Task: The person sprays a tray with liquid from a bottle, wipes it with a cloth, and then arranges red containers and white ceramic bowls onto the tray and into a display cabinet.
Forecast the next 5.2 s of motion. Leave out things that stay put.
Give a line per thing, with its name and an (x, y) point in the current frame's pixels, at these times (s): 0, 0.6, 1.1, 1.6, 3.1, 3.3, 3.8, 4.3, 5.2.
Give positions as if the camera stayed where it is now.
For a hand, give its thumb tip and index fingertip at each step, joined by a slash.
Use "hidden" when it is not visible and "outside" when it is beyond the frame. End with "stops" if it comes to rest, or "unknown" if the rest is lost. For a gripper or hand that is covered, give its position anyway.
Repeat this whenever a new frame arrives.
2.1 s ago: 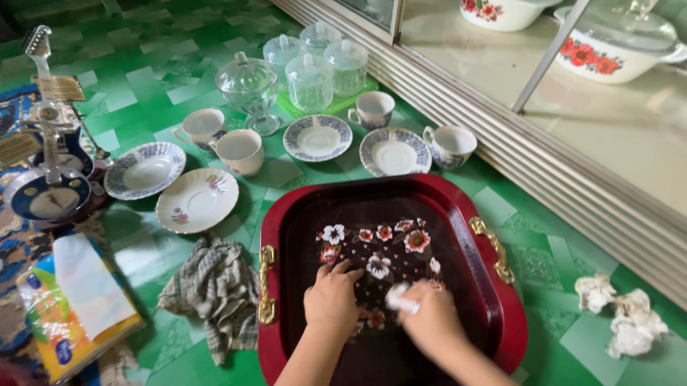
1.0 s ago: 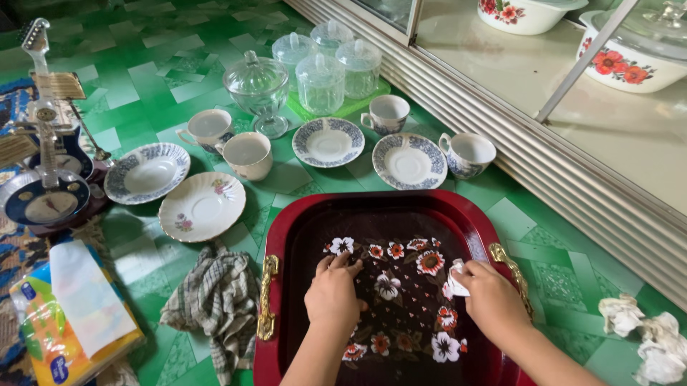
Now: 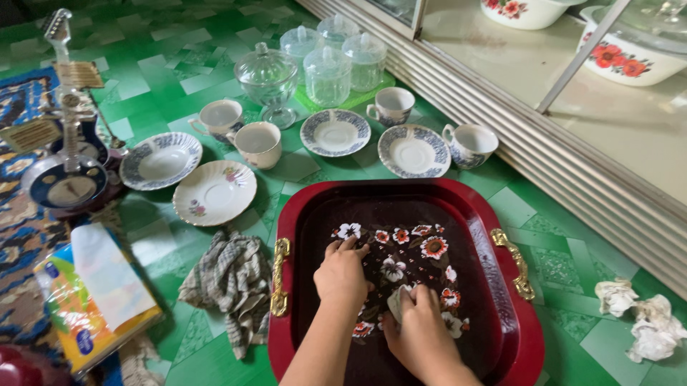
crumpled white tissue: (398, 302) (396, 301) (426, 296) (431, 279) (408, 203) (399, 204) (343, 205) (318, 213) (288, 208)
left hand: (367, 291)/(367, 247) (365, 291)/(366, 247) (366, 293)/(365, 247) (365, 290)/(364, 244) (298, 207)/(285, 193) (299, 205)/(288, 193) (301, 207)/(289, 192) (302, 205)/(289, 191) (252, 189)/(262, 197)
right hand: (388, 320)/(401, 288) (397, 313)/(393, 295) (427, 293)/(423, 289) (421, 292)/(425, 284) (412, 213)/(413, 203) (402, 213)/(400, 201) (347, 207)/(338, 203) (327, 214)/(323, 208) (301, 206)/(300, 200)

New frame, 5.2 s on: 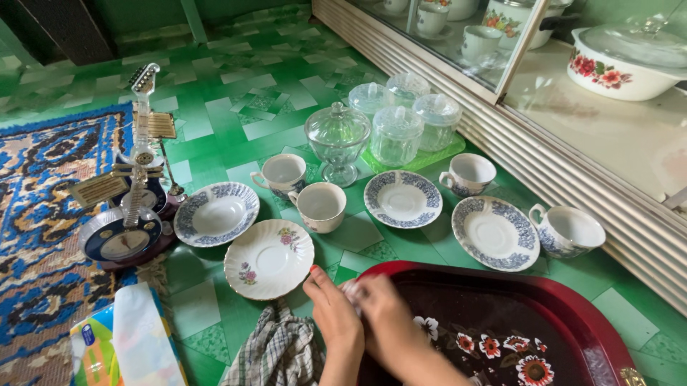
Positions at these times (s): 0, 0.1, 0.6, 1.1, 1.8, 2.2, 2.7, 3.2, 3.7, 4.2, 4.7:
crumpled white tissue: (350, 292) (353, 294) (480, 269) (624, 348) outside outside outside outside outside outside outside
left hand: (314, 269)/(319, 272) (319, 269)/(322, 270) (397, 293)/(378, 256) (539, 334)/(530, 295) outside outside outside outside outside outside outside
right hand: (366, 292)/(364, 284) (358, 323)/(352, 307) (486, 290)/(479, 264) (635, 353)/(620, 335) outside outside outside outside outside outside outside

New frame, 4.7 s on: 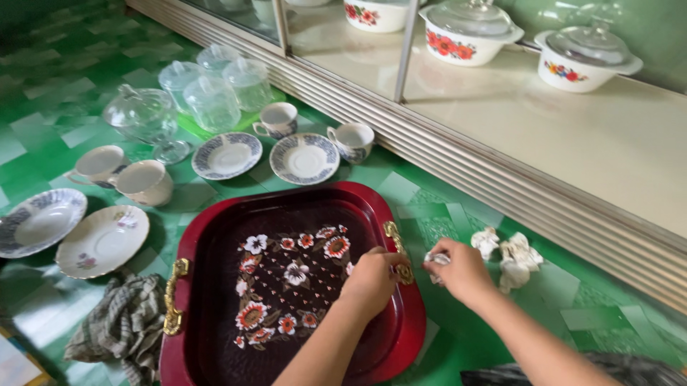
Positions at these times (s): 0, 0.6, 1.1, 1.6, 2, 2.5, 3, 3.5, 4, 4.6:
crumpled white tissue: (437, 261) (431, 288) (409, 286) (418, 280) (426, 276) (402, 291) (410, 293) (430, 324) (407, 311) (387, 283)
left hand: (395, 278)/(406, 262) (399, 270)/(411, 261) (397, 267)/(410, 259) (399, 272)/(411, 262) (399, 273)/(411, 262) (397, 272)/(410, 262) (399, 271)/(410, 262) (399, 271)/(409, 259) (395, 267)/(407, 257) (370, 263)/(388, 245)
right hand: (424, 264)/(434, 259) (428, 287)/(428, 280) (419, 298)/(409, 287) (429, 288)/(428, 280) (431, 282)/(429, 276) (412, 299)/(401, 288) (423, 303)/(408, 294) (447, 335)/(430, 338) (415, 305)/(408, 300) (399, 291)/(397, 286)

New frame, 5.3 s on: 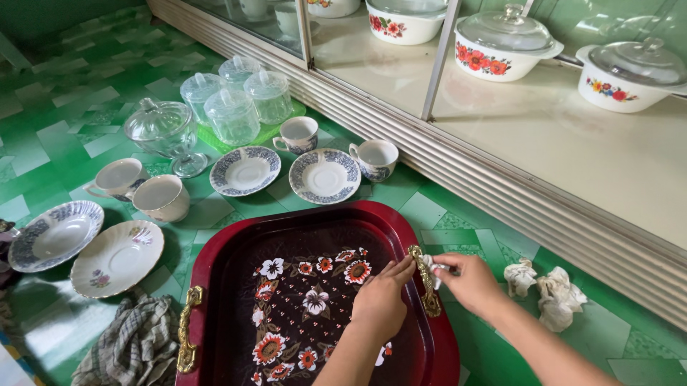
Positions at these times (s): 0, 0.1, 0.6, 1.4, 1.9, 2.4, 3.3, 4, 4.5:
crumpled white tissue: (435, 269) (438, 278) (464, 307) (412, 284) (425, 243) (413, 240) (429, 219) (379, 197) hidden
left hand: (390, 298)/(414, 262) (389, 302)/(413, 262) (422, 307)/(424, 281) (385, 287)/(389, 268) (390, 268)/(386, 268) (389, 256)/(401, 223) (366, 246)/(375, 209) (294, 238)/(299, 209) (240, 252)/(231, 228)
right hand: (435, 271)/(430, 260) (435, 274)/(428, 264) (471, 306)/(462, 296) (418, 286)/(411, 280) (427, 246)/(422, 241) (423, 244)/(412, 238) (432, 220)/(420, 218) (385, 211)/(368, 207) (389, 195)/(384, 173)

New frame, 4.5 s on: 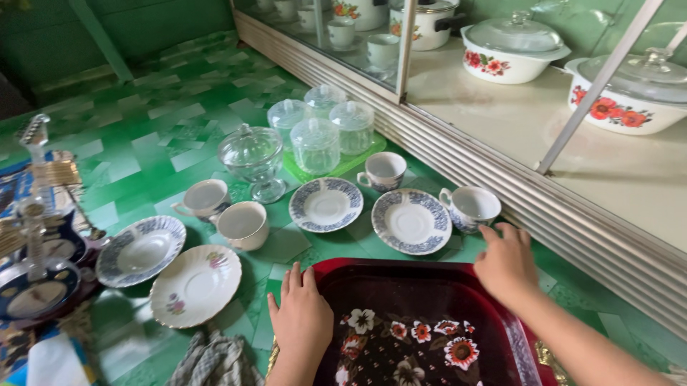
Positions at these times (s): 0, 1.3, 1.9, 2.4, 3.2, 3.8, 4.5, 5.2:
red floral tray with gold handles: (408, 359) (407, 368) (417, 235) (515, 227) (628, 161) (635, 193) outside outside
left hand: (315, 298)/(307, 269) (300, 339)/(271, 330) (259, 221)/(209, 215) (325, 166)/(261, 150) (456, 93)/(376, 76) (420, 115)/(362, 117) outside/(653, 197) outside
right hand: (486, 253)/(482, 227) (503, 305)/(532, 299) (578, 184)/(626, 178) outside outside outside outside outside

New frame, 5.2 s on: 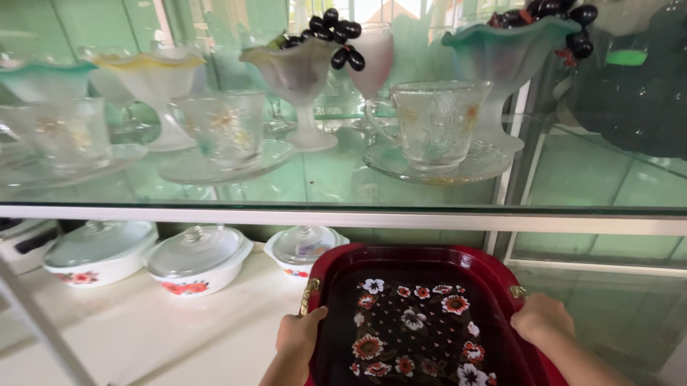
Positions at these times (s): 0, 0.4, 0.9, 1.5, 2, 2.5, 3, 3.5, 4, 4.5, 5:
red floral tray with gold handles: (414, 320) (419, 327) (420, 335) (416, 326) (424, 316) (426, 299) (418, 290) (434, 268) stops
white lidded casserole with red poppies: (198, 261) (198, 261) (198, 261) (198, 261) (198, 261) (198, 261) (198, 261) (198, 261) (222, 236) stops
small white lidded casserole with multicolored flowers: (304, 251) (304, 251) (304, 251) (304, 251) (304, 251) (304, 251) (304, 251) (304, 251) (316, 228) (313, 231) (324, 233)
left hand: (323, 310)/(314, 327) (331, 315)/(318, 328) (332, 322)/(325, 338) (351, 354)/(303, 313) (345, 342)/(298, 333) (323, 323)/(314, 321) (377, 359)/(315, 312) (283, 289)/(242, 270) (239, 241)/(192, 247) (238, 247)/(185, 253) (246, 253)/(186, 249)
right hand: (519, 320)/(527, 320) (528, 341)/(532, 334) (527, 344)/(533, 331) (511, 321)/(515, 315) outside (458, 378)/(453, 381) (449, 356)/(442, 352) (347, 279)/(357, 273) (317, 252)/(348, 214) (317, 252)/(337, 215) (357, 224)/(373, 216)

